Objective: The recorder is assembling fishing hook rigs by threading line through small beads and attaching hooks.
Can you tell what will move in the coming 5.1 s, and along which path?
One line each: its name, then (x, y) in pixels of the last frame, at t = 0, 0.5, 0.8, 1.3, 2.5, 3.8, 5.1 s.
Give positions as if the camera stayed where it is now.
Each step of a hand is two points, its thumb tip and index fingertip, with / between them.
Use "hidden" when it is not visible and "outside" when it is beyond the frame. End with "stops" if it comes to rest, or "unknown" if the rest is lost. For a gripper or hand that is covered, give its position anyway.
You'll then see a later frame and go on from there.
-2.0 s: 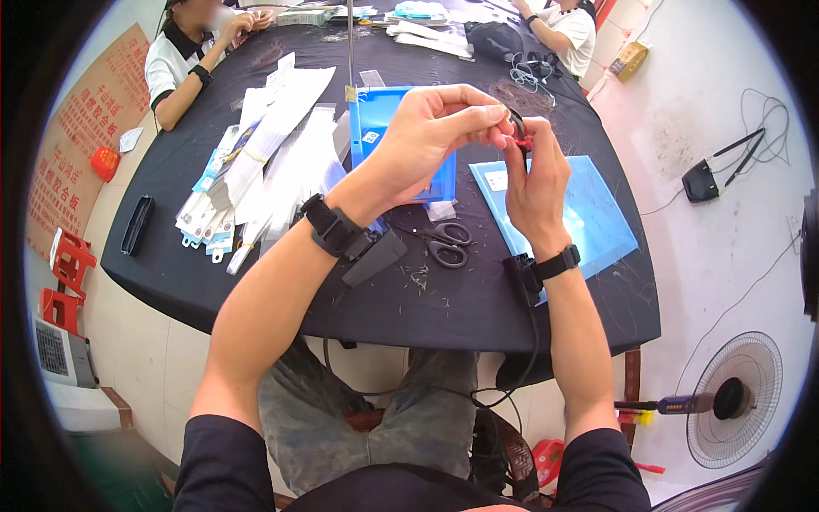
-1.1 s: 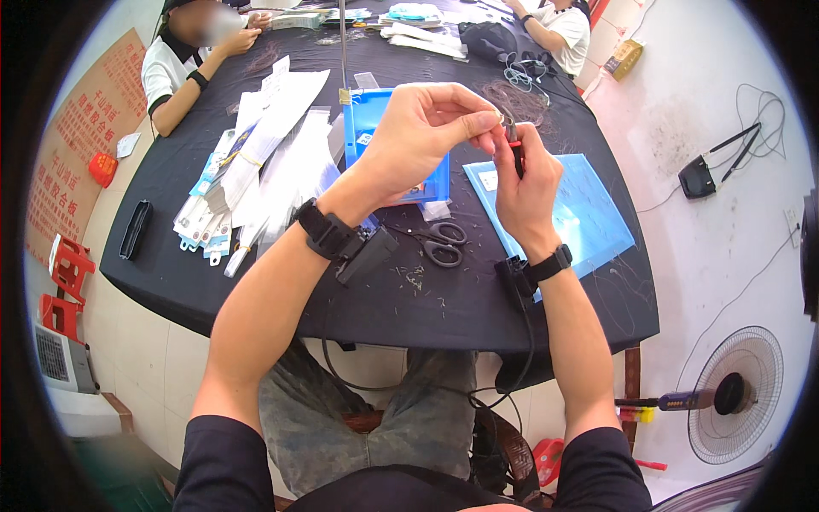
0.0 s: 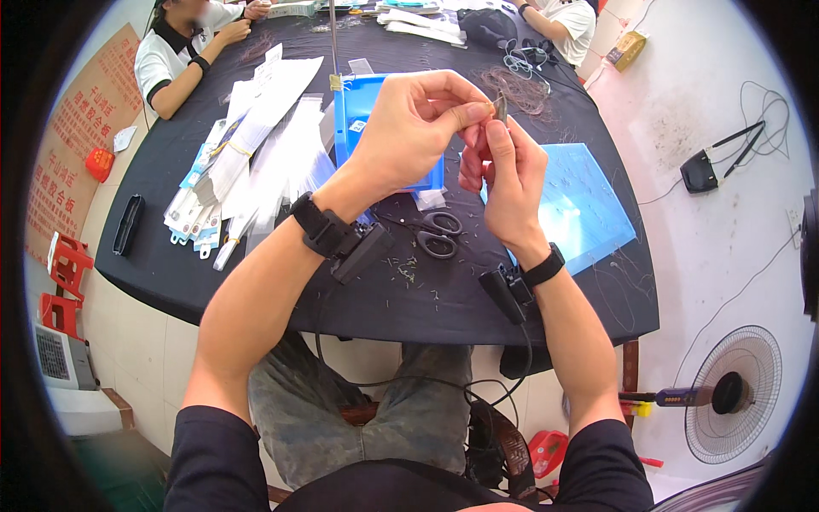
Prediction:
red-handled pliers: (500, 122) (497, 120) (514, 124) (483, 133) (496, 125) (499, 125) (475, 155)
small fishing hook with line: (495, 108) (493, 107) (478, 107) (471, 130) (472, 113) (492, 119) (445, 55)
left hand: (484, 109)/(488, 111) (482, 110)/(485, 112) (471, 102)/(472, 102) (468, 132)/(465, 133) (468, 137)/(466, 139) (487, 126)/(484, 130) (428, 63)/(450, 64)
right hand: (496, 118)/(472, 143) (495, 118)/(471, 144) (492, 117)/(484, 131) (477, 126)/(476, 134) (480, 129)/(495, 142) (511, 109)/(489, 153) (464, 159)/(476, 155)

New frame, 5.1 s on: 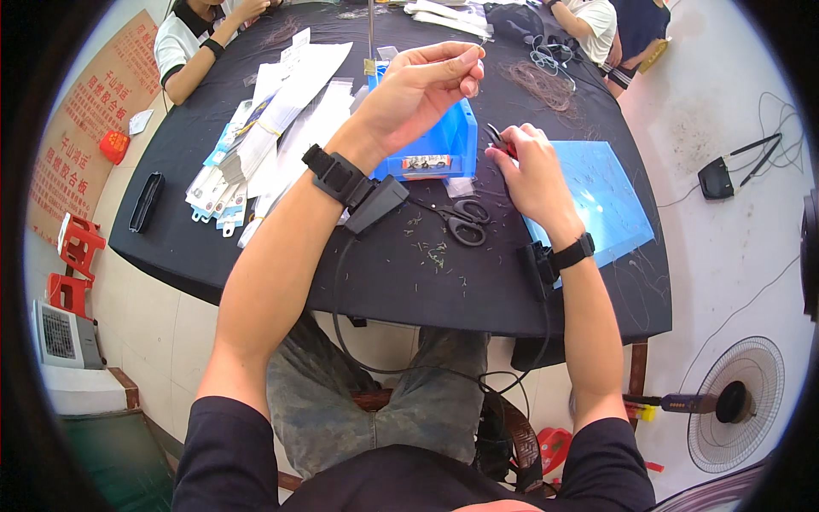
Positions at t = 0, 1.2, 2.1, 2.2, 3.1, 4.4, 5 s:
red-handled pliers: (504, 147) (501, 172) stops
small fishing hook with line: (484, 47) (506, 78) (513, 106) stops
left hand: (467, 53)/(487, 56) (491, 85)/(506, 85) (506, 114)/(512, 114) (506, 111)/(511, 108) (508, 112)/(512, 106) (501, 83)/(509, 79) (504, 107)/(508, 86)
right hand: (493, 150)/(505, 147) (499, 120)/(491, 120) (520, 109)/(519, 108) (522, 108)/(521, 104) (516, 109)/(516, 108) (516, 111)/(513, 112) (511, 116)/(509, 118)

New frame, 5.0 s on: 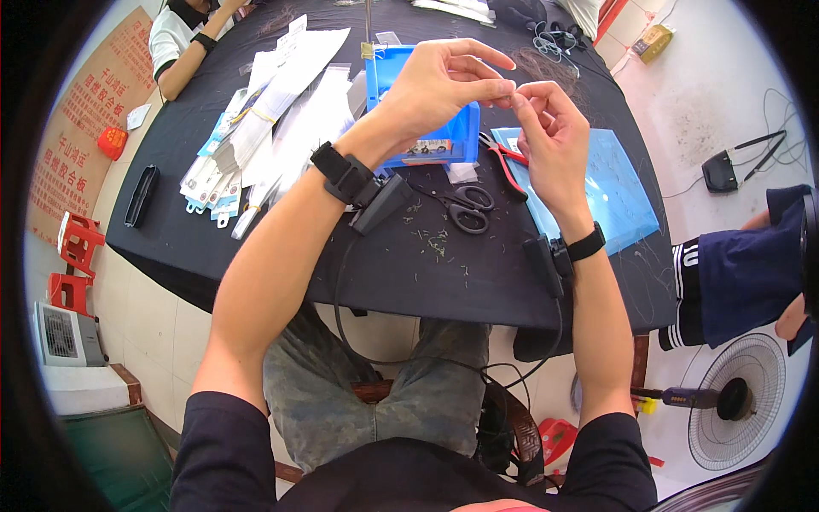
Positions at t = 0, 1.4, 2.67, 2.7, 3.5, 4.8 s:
black scissors: (456, 204) (522, 179) (510, 95) (510, 96) (508, 89) (500, 86)
small fishing hook with line: (516, 90) (482, 53) (484, 44) (484, 44) (489, 54) (493, 67)
left hand: (508, 90)/(511, 69) (472, 50)/(480, 40) (471, 41)/(434, 40) (472, 42)/(436, 41) (470, 48)/(434, 53) (474, 53)/(437, 57)
right hand: (515, 100)/(513, 102) (516, 174)/(506, 154) (478, 132)/(527, 70) (477, 133)/(527, 70) (495, 122)/(536, 73) (497, 122)/(529, 82)

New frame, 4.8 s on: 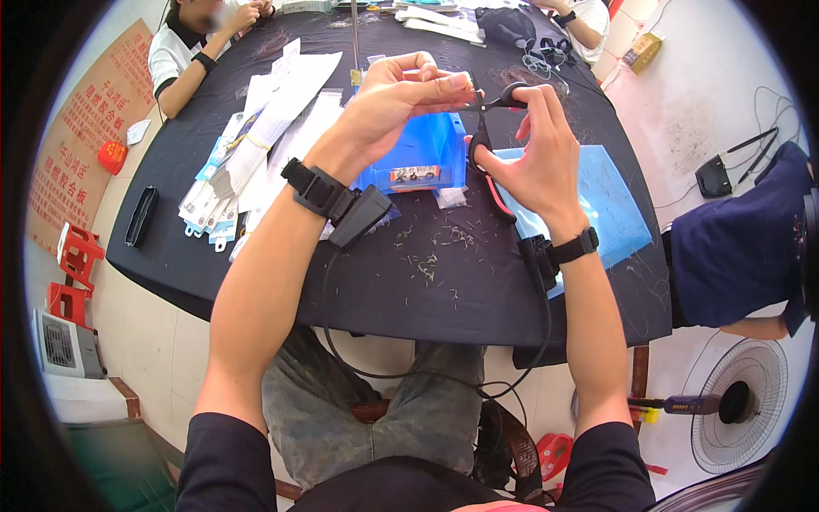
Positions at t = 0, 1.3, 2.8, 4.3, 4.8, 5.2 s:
small fishing hook with line: (477, 92) (475, 81) (475, 70) (471, 69) stops
left hand: (458, 79)/(423, 84) (452, 73)/(430, 79) (466, 64)/(447, 66) (465, 67)/(438, 66) (463, 64)/(435, 64) (464, 61)/(433, 62)
right hand: (483, 145)/(514, 105) (485, 139)/(515, 97) (462, 122)/(469, 143) (454, 128)/(477, 157) stops

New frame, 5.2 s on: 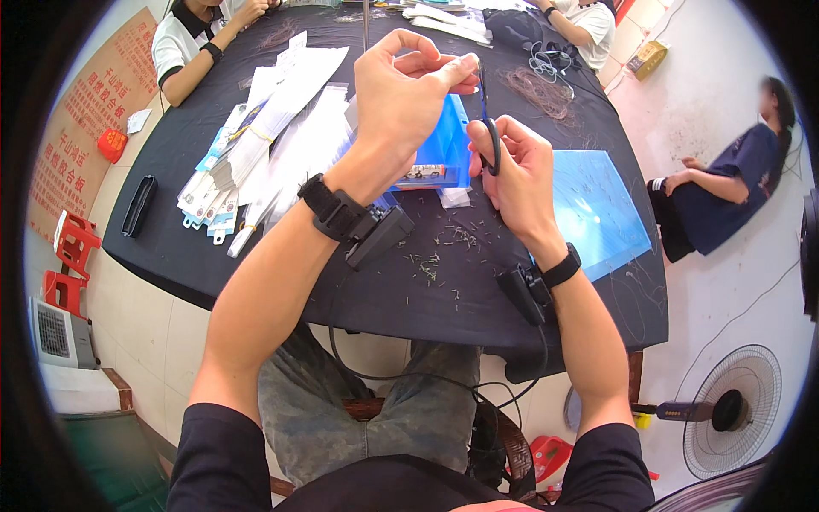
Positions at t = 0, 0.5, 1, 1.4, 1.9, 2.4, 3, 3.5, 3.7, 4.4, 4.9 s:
black scissors: (488, 122) (489, 121) (489, 119) (488, 121) (489, 121) (487, 121) (490, 122) (490, 121) (491, 120) (528, 117) (530, 114)
left hand: (476, 61)/(445, 60) (475, 60)/(445, 61) (476, 61)/(448, 63) (474, 63)/(447, 66) (474, 64)/(447, 66) (471, 62)/(446, 67) (472, 61)/(447, 65) (473, 57)/(446, 59) (473, 58)/(446, 58) (478, 61)/(461, 51) (474, 65)/(456, 57)
right hand: (466, 125)/(478, 156) (468, 124)/(480, 157) (471, 124)/(482, 155) (468, 126)/(483, 158) (468, 127)/(484, 161) (466, 129)/(486, 161) (466, 129)/(487, 160) (466, 129)/(484, 154) (468, 129)/(482, 152) (503, 117)/(505, 127) (501, 135)/(510, 115)

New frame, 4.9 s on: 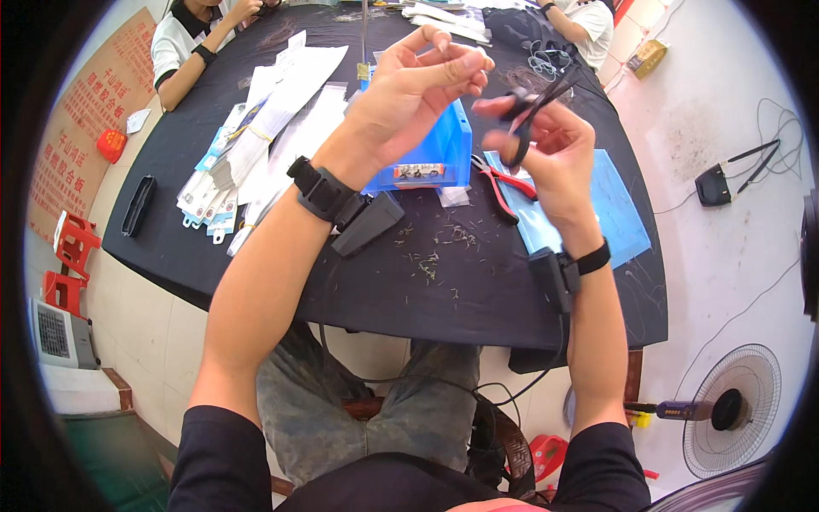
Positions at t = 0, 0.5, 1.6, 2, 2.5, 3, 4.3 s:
black scissors: (530, 113) (444, 227) stops
small fishing hook with line: (486, 59) (454, 62) (501, 101) stops
left hand: (473, 64)/(455, 56) (442, 59)/(435, 46) (487, 96)/(471, 82) (483, 89)/(466, 75) (487, 97)/(468, 86) stops
right hand: (500, 133)/(509, 114) (474, 230)/(462, 207) (510, 108)/(496, 111) (517, 107)/(499, 109) (512, 108)/(495, 112) (512, 110)/(498, 124) (521, 107)/(509, 115)

